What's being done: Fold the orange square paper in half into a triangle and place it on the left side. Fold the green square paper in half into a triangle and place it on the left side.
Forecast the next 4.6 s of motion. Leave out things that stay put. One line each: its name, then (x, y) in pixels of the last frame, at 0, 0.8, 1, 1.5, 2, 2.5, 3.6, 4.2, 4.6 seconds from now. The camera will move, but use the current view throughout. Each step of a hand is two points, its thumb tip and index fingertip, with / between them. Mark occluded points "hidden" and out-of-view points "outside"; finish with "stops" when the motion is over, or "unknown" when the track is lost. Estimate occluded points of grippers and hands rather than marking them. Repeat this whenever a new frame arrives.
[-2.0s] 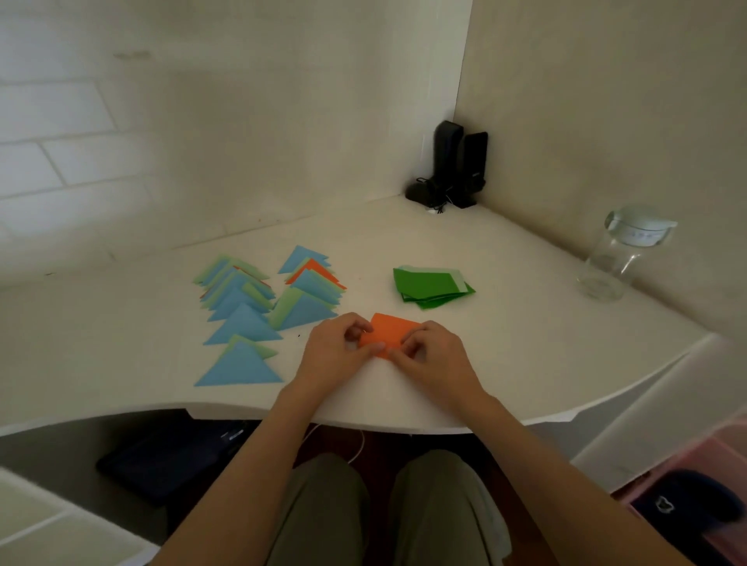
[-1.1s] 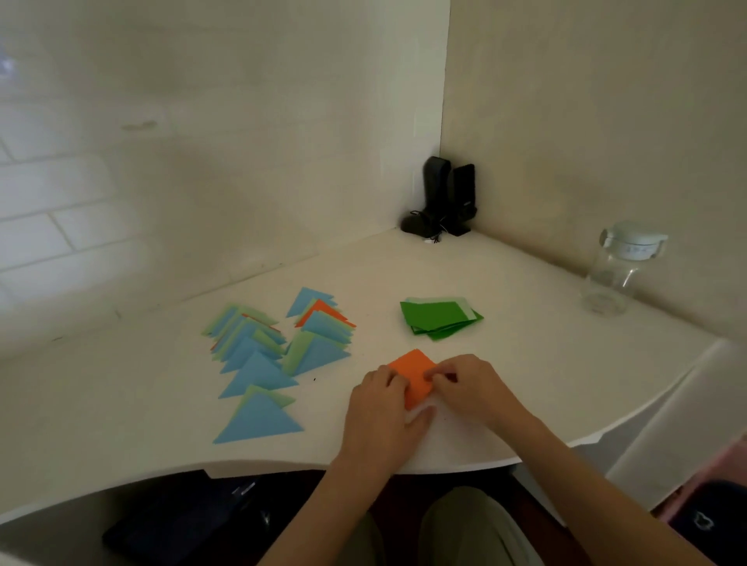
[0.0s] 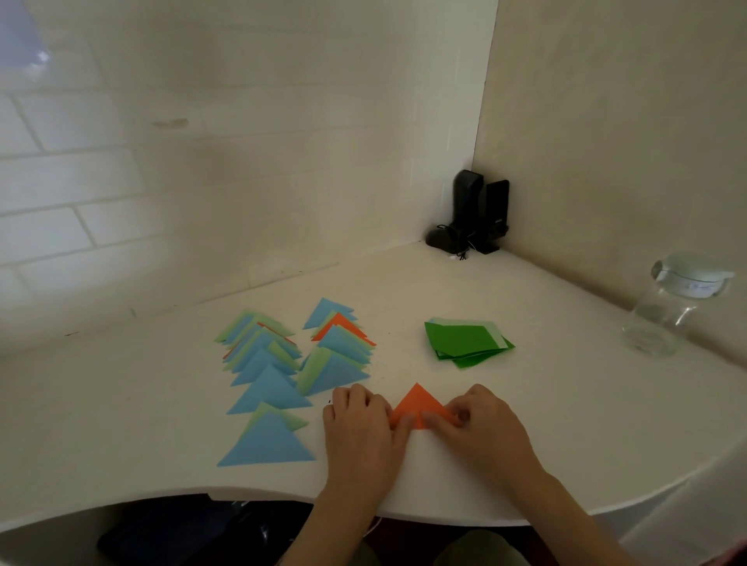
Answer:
orange paper square: (419, 405) (417, 414) (417, 415) (422, 416) (351, 388) (342, 374) stops
dark green paper square: (460, 340) (460, 340) (460, 340) (460, 340) (460, 340) (455, 334) (436, 398) (437, 402) (436, 409)
left hand: (411, 413)/(389, 428) (384, 415)/(381, 407) (380, 413)/(391, 398) (403, 404)/(407, 380) (338, 391)/(334, 382) (319, 376)/(327, 359) (418, 426)/(417, 421) (428, 416)/(415, 419) (416, 416)/(411, 413)
right hand: (424, 410)/(447, 425) (448, 420)/(464, 414) (450, 419)/(463, 416) (449, 420)/(460, 420) (451, 365)/(456, 354) (447, 341)/(447, 344) (426, 427)/(432, 428) (427, 423)/(444, 404) (439, 424)/(438, 397)

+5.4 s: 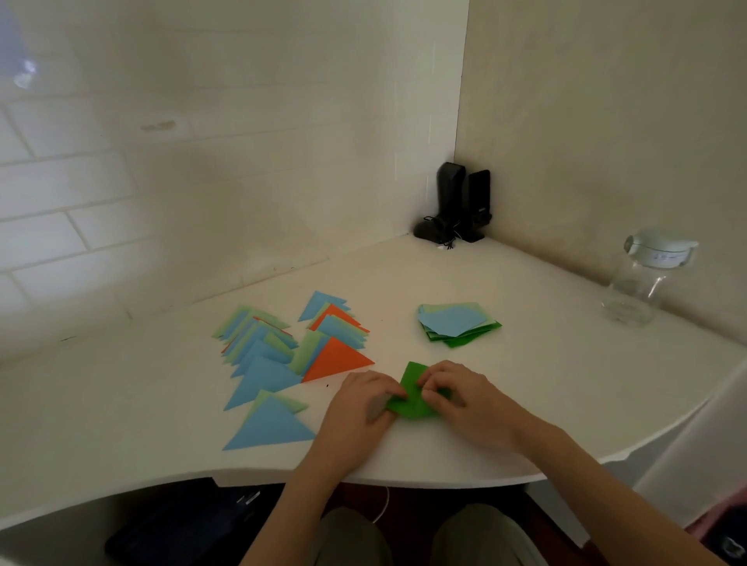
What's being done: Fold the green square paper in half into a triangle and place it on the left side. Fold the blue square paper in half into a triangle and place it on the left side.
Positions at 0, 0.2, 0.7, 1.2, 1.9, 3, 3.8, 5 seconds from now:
dark green paper square: (413, 393) (420, 390) (421, 385) (424, 386) (426, 393) (413, 385) (413, 392) (343, 360)
left hand: (398, 408)/(407, 394) (403, 406)/(407, 399) (418, 394)/(401, 391) (418, 393)/(401, 392) (396, 387)/(408, 392) (408, 388)/(393, 391) (387, 420)/(393, 404) (329, 362)/(319, 357)
right hand: (420, 390)/(421, 400) (425, 402)/(421, 390) (426, 401)/(435, 406) (428, 404)/(445, 397) (450, 383)/(433, 374) (419, 385)/(435, 389) (436, 388)/(441, 383) (439, 335)/(440, 327)

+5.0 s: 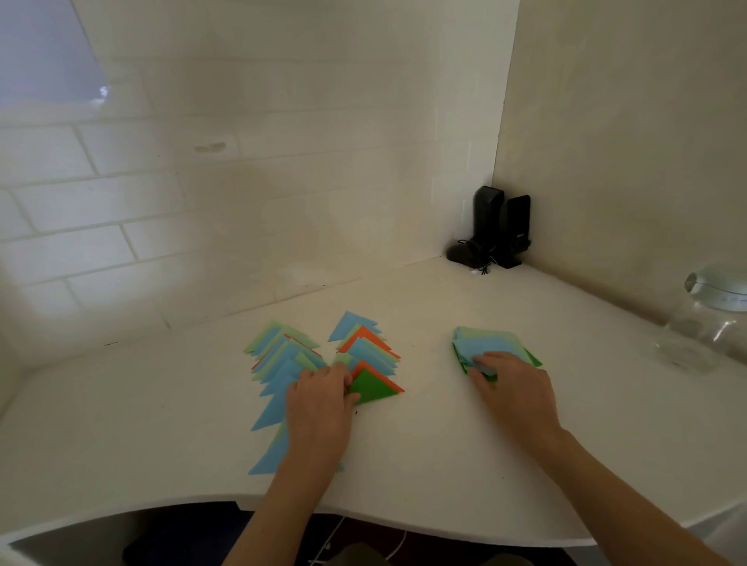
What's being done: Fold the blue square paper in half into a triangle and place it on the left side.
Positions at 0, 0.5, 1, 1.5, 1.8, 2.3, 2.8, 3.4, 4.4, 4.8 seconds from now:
dark green paper square: (372, 387) (376, 388) (369, 423) stops
blue paper square: (486, 347) (486, 358) (476, 410) (474, 411) (472, 407) (468, 417) (468, 422) (466, 426) (473, 429) (477, 435)
left hand: (358, 389)/(349, 382) (359, 377)/(348, 366) (459, 450)/(463, 433) (464, 433)/(454, 432) (466, 427)/(451, 429) (439, 433)/(449, 424) (458, 454)/(462, 425) (460, 438)/(439, 437) (443, 428)/(467, 434) (493, 468)/(467, 453)
right hand: (475, 367)/(475, 359) (497, 364)/(495, 360) (474, 444)/(465, 443) (477, 436)/(484, 438) (467, 430)/(481, 432) (484, 427)/(479, 423) (479, 425)/(481, 438) (479, 450)/(486, 453) (496, 432)/(477, 406) (498, 446)/(486, 438)

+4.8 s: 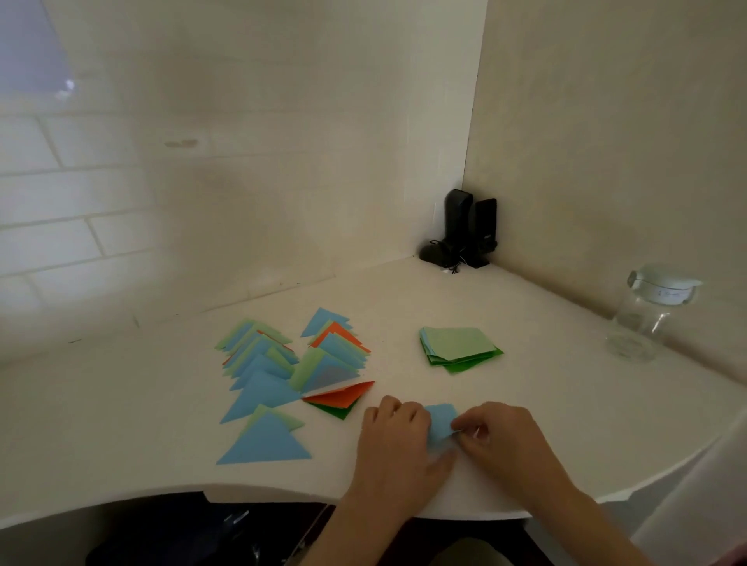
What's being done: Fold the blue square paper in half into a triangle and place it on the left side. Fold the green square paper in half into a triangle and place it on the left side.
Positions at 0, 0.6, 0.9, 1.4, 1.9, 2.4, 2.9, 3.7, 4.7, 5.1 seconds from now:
orange paper square: (340, 396) (340, 396) (340, 396) (340, 396) (344, 394) (338, 383) (334, 366) (350, 375) stops
dark green paper square: (337, 412) (337, 412) (337, 412) (337, 412) (337, 412) (328, 393) (327, 381) (340, 389) (331, 385) (342, 383)
blue paper square: (440, 421) (416, 421) (416, 418) (416, 425) (413, 449) (413, 449) (413, 449) (408, 444) (329, 400) (336, 399)
left hand: (452, 450)/(430, 438) (410, 424)/(396, 426) (415, 416)/(395, 413) (380, 420)/(396, 415) (327, 398)/(324, 374) (322, 368)/(318, 371) (323, 377)/(314, 363) (341, 367)/(330, 350) (319, 368)/(314, 366) (325, 391)/(321, 382)
right hand: (459, 431)/(448, 424) (425, 422)/(436, 433) (420, 419)/(443, 430) (441, 429)/(442, 423) (370, 399)/(362, 377) (348, 381)/(346, 377) (339, 367)/(350, 367) (402, 450)/(418, 425) (342, 406)/(347, 390) (349, 389)/(352, 390)

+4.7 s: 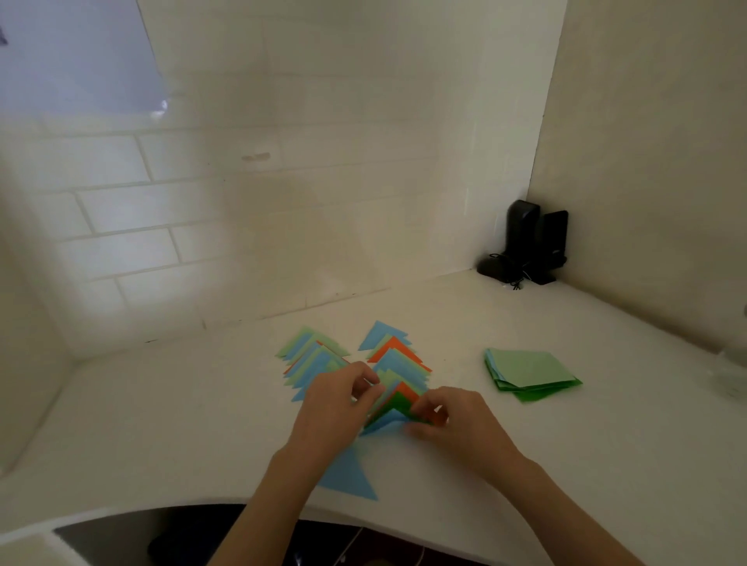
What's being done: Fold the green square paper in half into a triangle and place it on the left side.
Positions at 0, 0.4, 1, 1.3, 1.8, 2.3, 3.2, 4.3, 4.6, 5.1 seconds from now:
light green paper square: (531, 368) (531, 368) (531, 368) (531, 368) (531, 368) (531, 368) (530, 364) (547, 429) stops
blue folded paper triangle: (348, 476) (348, 476) (348, 476) (348, 476) (339, 472) (321, 449) stops
left hand: (382, 386)/(378, 385) (388, 411)/(384, 401) (396, 414)/(386, 402) (459, 437)/(464, 428) (352, 482)/(344, 441) (387, 428)/(381, 399) (499, 393)/(504, 367) (539, 455)/(527, 453) (541, 456)/(531, 454) (542, 463)/(530, 457)
right hand: (406, 430)/(411, 413) (412, 411)/(415, 412) (424, 403)/(426, 402) (480, 414)/(479, 412) (513, 434)/(507, 423) (515, 420)/(516, 399) (514, 392)/(512, 394) (548, 463)/(554, 471) (540, 464)/(554, 470) (539, 469)/(545, 458)

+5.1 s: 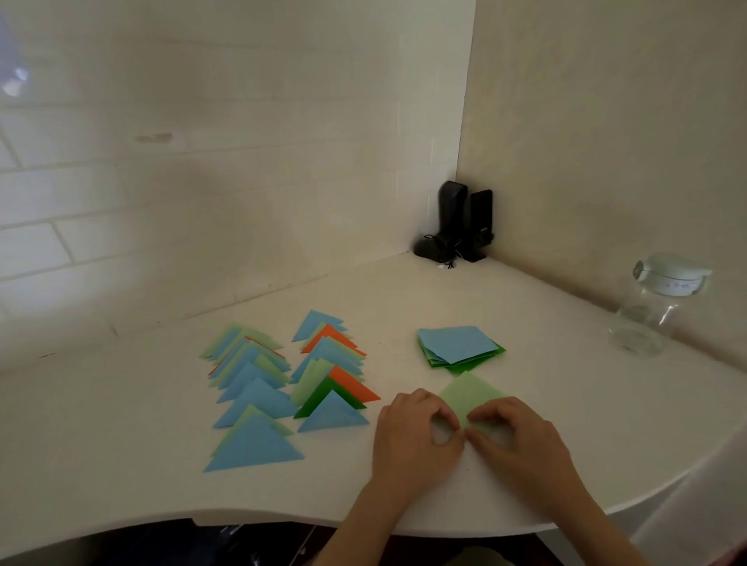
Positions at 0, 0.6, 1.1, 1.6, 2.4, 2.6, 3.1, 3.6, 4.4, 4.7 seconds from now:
light green paper square: (469, 394) (465, 404) (464, 409) (456, 413) (458, 413) (468, 422) (465, 421) (440, 418) (439, 420) (447, 425)
left hand: (467, 430)/(457, 426) (423, 434)/(448, 402) (447, 427)/(449, 427) (450, 423)/(443, 404) (417, 422)/(440, 415) (438, 423)/(456, 421) (447, 453)/(457, 447) (425, 425)/(411, 432) (408, 436)/(422, 417) (439, 421)/(427, 390)
right hand: (467, 436)/(471, 426) (472, 434)/(473, 435) (476, 438)/(479, 436) (469, 434)/(482, 444) (484, 438)/(465, 398) (498, 427)/(468, 399) (486, 452)/(465, 417) (460, 421)/(468, 431) (469, 423)/(475, 412) (467, 425)/(470, 413)

